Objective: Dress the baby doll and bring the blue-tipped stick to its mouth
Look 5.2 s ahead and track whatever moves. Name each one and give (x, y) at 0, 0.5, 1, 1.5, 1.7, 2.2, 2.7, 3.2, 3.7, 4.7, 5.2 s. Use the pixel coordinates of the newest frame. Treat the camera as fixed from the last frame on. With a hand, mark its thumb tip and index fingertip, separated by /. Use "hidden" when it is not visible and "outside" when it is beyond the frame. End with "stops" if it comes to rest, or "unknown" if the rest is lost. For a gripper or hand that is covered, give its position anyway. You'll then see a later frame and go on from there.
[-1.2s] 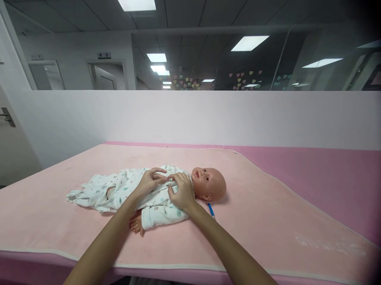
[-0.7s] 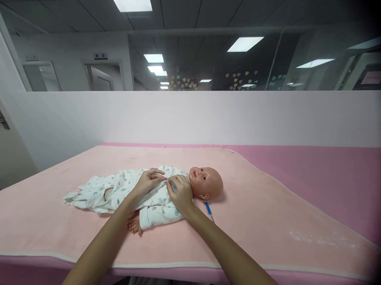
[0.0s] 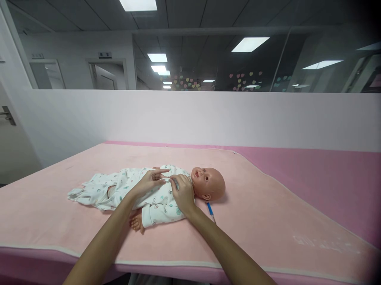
left hand: (167, 181)/(171, 170) (166, 181)/(169, 172) (166, 179)/(169, 172) (150, 182)/(153, 179) (151, 181)/(154, 181) (151, 182)/(154, 179) (152, 185)/(154, 178) (151, 184)/(152, 176) (151, 185)/(153, 176) (150, 182)/(154, 175) (151, 180)/(154, 174)
right hand: (172, 180)/(170, 179) (170, 182)/(170, 178) (168, 182)/(168, 180) (164, 181)/(164, 179) (153, 183)/(155, 182) (155, 184)/(153, 185) (155, 182)/(153, 182) (158, 179)/(153, 179) (157, 180)/(154, 181) (154, 184)/(153, 178) (155, 185)/(152, 180)

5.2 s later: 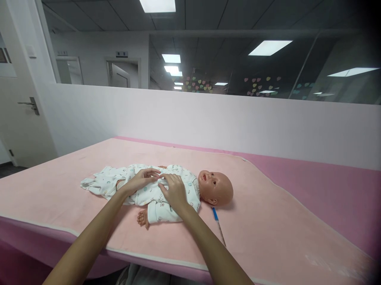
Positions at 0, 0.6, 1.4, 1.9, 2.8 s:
blue-tipped stick: (218, 224) (218, 224) (218, 224) (213, 215) (191, 172)
right hand: (162, 183)/(160, 178) (160, 182)/(160, 179) (214, 223)/(217, 217) (236, 214)/(233, 228) (216, 152)/(228, 172)

